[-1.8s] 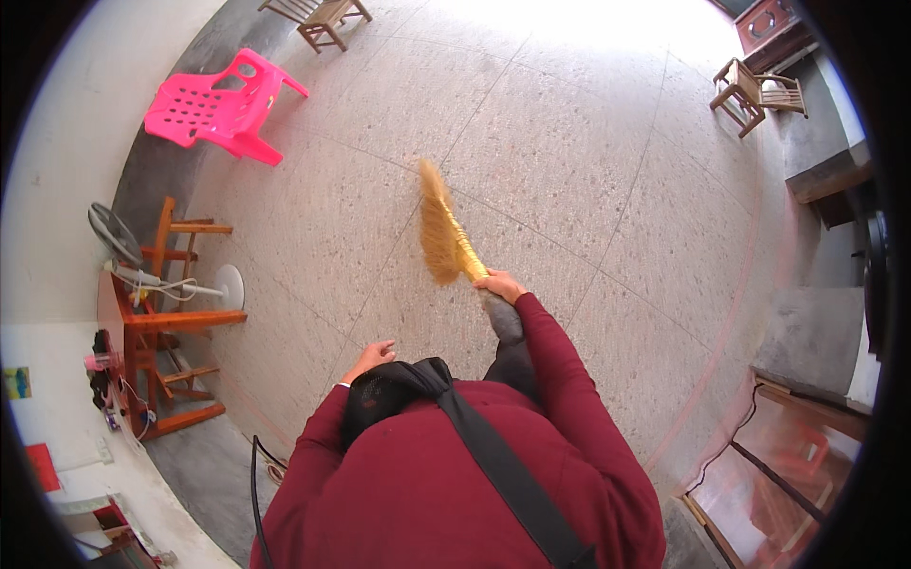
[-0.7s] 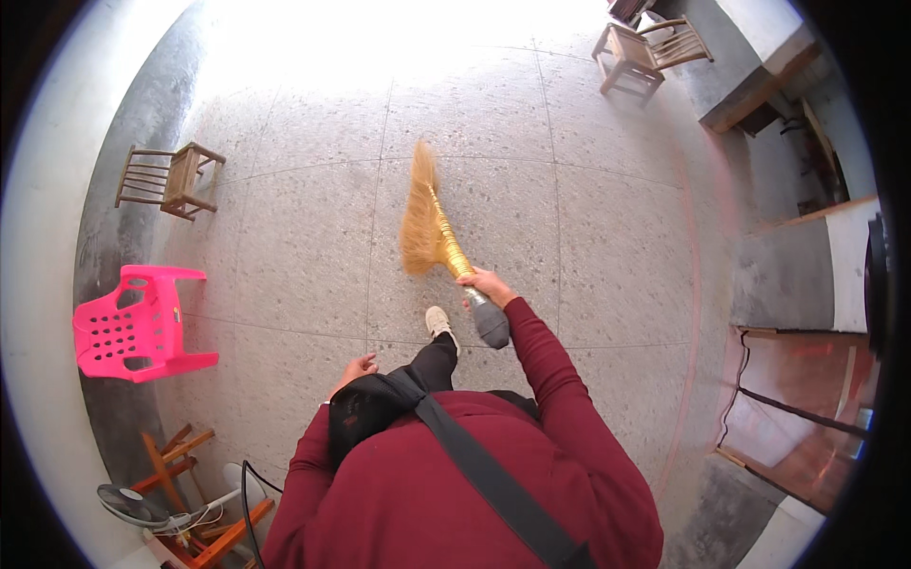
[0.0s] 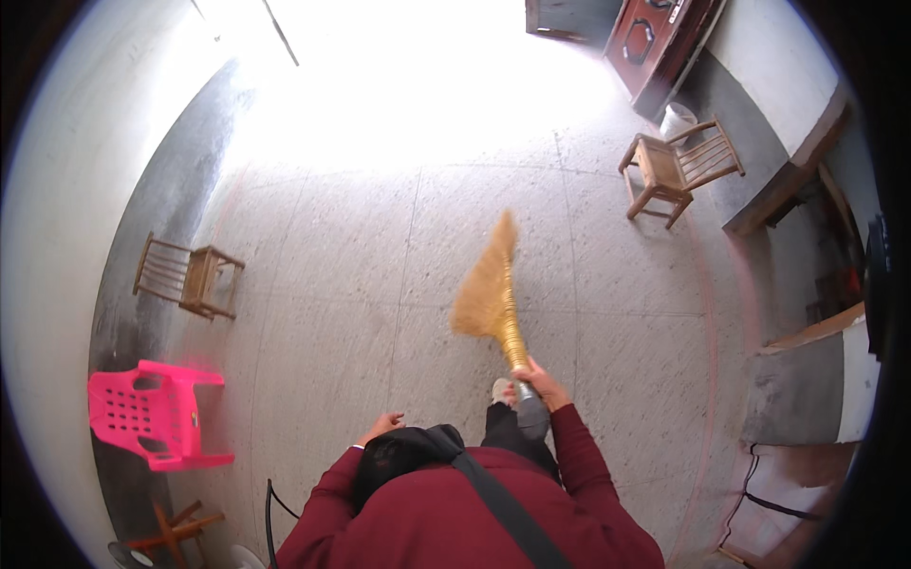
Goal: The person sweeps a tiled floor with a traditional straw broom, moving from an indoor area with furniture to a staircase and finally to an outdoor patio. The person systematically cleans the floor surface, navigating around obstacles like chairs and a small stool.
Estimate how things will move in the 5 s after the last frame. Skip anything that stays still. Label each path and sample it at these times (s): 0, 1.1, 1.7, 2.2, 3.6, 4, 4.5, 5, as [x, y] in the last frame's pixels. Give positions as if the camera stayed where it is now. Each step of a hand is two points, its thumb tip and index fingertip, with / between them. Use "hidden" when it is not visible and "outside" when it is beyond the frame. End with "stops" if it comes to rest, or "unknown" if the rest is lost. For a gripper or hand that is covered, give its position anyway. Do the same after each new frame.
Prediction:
straw broom with yellow handle and gray grip: [503, 313] [446, 141] [466, 120] [536, 165] [603, 403] [663, 371] [682, 260] [718, 289]
left hand: [403, 424]/[401, 414] [377, 259]/[378, 256] [382, 233]/[381, 234] [378, 206]/[380, 205] [500, 249]/[510, 250] [531, 254]/[537, 257] [592, 241]/[595, 244] [588, 253]/[589, 253]
right hand: [516, 372]/[516, 362] [444, 174]/[448, 179] [471, 129]/[468, 140] [536, 184]/[528, 192] [562, 424]/[561, 431] [625, 378]/[630, 385] [665, 276]/[661, 282] [699, 290]/[696, 299]

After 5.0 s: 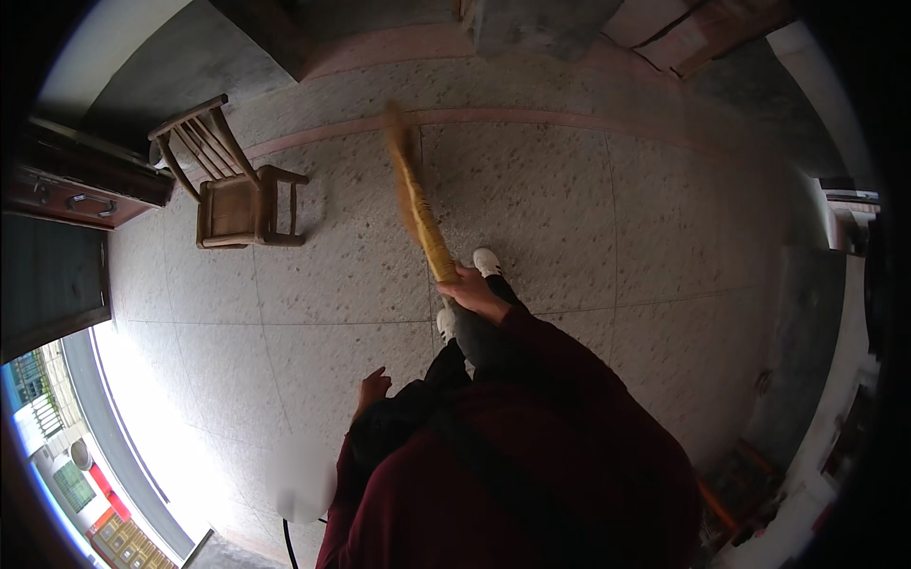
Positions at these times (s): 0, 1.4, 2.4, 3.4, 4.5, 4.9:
straw broom with yellow handle and gray grip: [426, 225] [646, 237] [679, 285] [640, 391] [773, 291] [753, 350]
left hand: [386, 380]/[383, 368] [423, 355]/[418, 340] [550, 400]/[542, 386] [586, 465]/[577, 457] [688, 425]/[681, 418] [697, 433]/[691, 428]
right hand: [438, 286]/[444, 271] [647, 262]/[634, 267] [689, 326]/[681, 323] [654, 407]/[645, 399] [769, 316]/[767, 309] [756, 371]/[750, 361]

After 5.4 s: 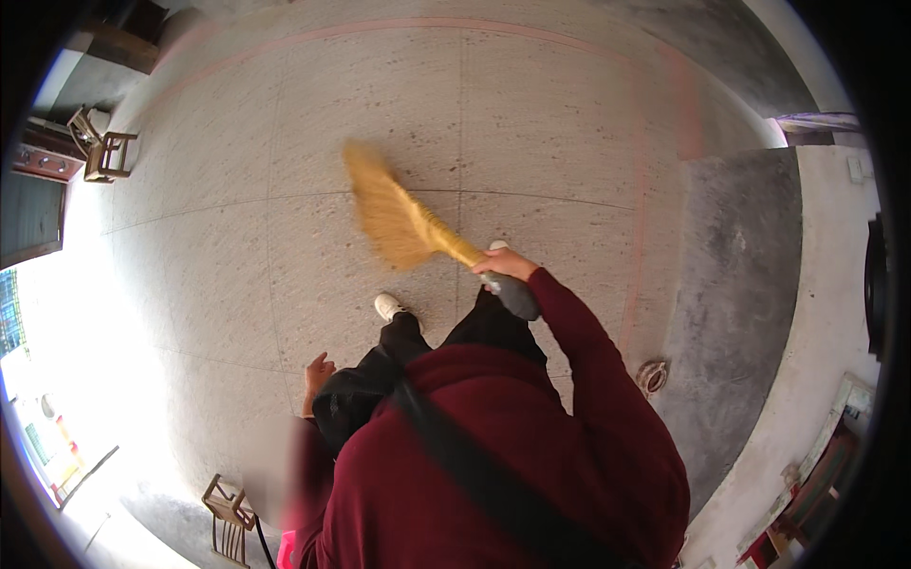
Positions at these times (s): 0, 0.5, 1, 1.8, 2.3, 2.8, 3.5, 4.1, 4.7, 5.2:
straw broom with yellow handle and gray grip: [426, 229] [624, 142] [481, 104] [488, 41] [415, 45] [586, 25] outside outside outside [673, 22]
left hand: [329, 361]/[325, 352] [430, 273]/[425, 257] [413, 248]/[408, 236] [408, 194]/[404, 186] [409, 230]/[401, 227] [458, 91]/[450, 87] [377, 41]/[374, 41] [394, 6]/[396, 8] outside outside
right hand: [476, 270]/[472, 264] [631, 195]/[633, 185] [514, 157]/[507, 146] [522, 84]/[517, 78] [443, 60]/[443, 65] [598, 47]/[593, 52] outside outside [622, 18]/[618, 22] [665, 31]/[664, 36]

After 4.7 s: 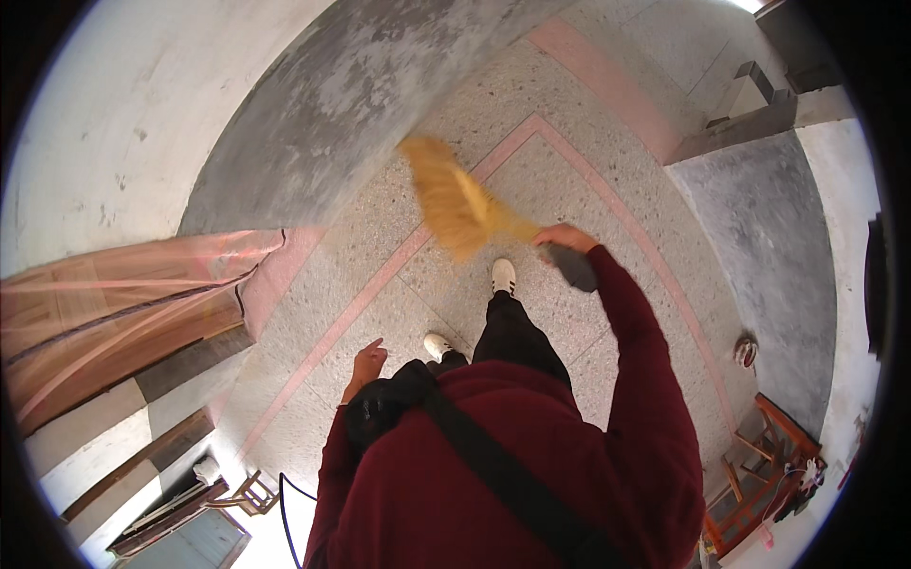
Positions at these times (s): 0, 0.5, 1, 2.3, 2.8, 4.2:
straw broom with yellow handle and gray grip: [487, 215] [569, 101] [576, 128] [604, 85] [651, 130] [631, 50]
left hand: [380, 353]/[379, 341] [387, 323]/[386, 312] [405, 221]/[408, 209] [410, 124]/[416, 121] [488, 117]/[492, 114] unknown
right hand: [537, 239]/[535, 241] [579, 147]/[580, 145] [585, 201]/[595, 188] [586, 109]/[578, 112] [621, 135]/[623, 138] [683, 94]/[673, 98]

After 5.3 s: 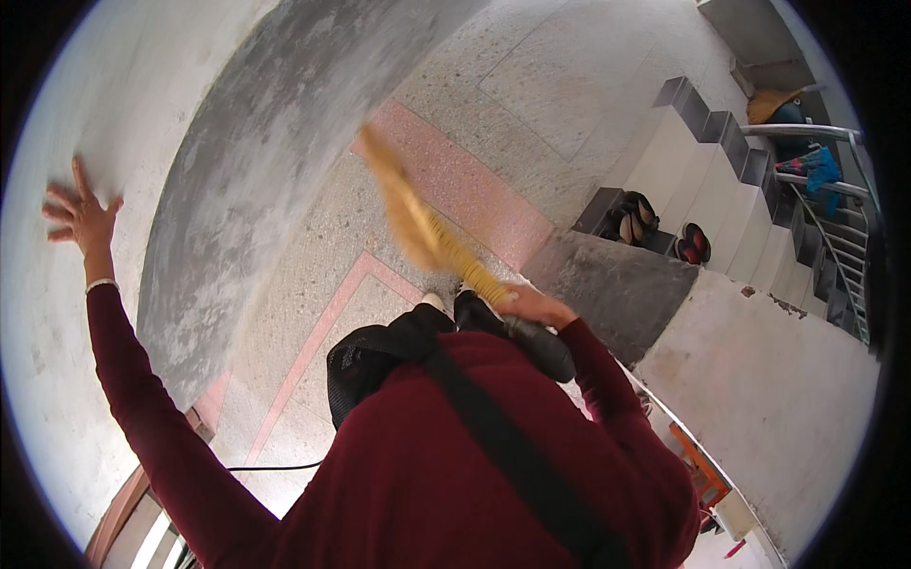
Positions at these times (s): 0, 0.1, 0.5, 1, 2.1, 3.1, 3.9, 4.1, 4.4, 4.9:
straw broom with yellow handle and gray grip: [444, 245] [416, 278] [462, 178] [469, 128] [611, 108] [674, 84] [648, 56] [635, 95] [672, 64] [668, 26]
left hand: [115, 182]/[77, 162] [117, 179]/[78, 158] [115, 188]/[79, 158] [114, 194]/[74, 169] [445, 45]/[453, 11] [513, 44]/[511, 36] [626, 114]/[609, 104] [632, 133]/[613, 123] [638, 140]/[620, 129] [630, 138]/[613, 127]
right hand: [494, 307]/[490, 291] [477, 322]/[472, 311] [525, 220]/[514, 208] [512, 172]/[509, 177] [587, 126]/[584, 128] [655, 91]/[655, 95] [693, 95]/[678, 93] [671, 115]/[658, 116] [707, 88]/[699, 86] [693, 58]/[684, 52]

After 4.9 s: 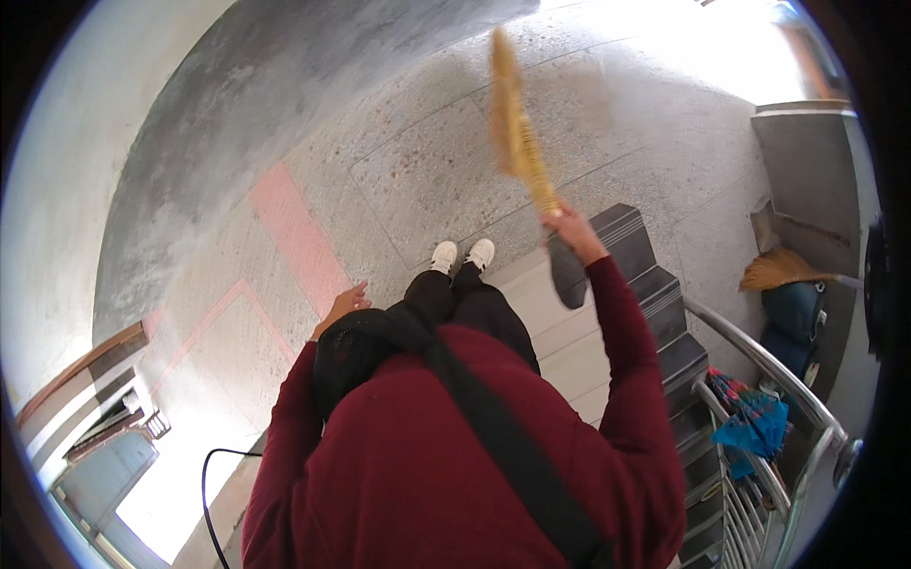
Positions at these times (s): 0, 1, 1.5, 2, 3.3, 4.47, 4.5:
straw broom with yellow handle and gray grip: [528, 154] [583, 81] [616, 74] [640, 40] [737, 50] [727, 98] [731, 99]
left hand: [367, 302]/[364, 282] [377, 200]/[375, 183] [461, 180]/[456, 162] [498, 156]/[491, 143] [685, 166]/[668, 153] [718, 227]/[706, 215] [717, 226]/[705, 214]
right hand: [543, 217]/[542, 200] [584, 119]/[581, 118] [633, 109]/[626, 110] [644, 68]/[638, 65] [741, 63]/[736, 68] [751, 123]/[751, 132] [754, 122]/[753, 132]

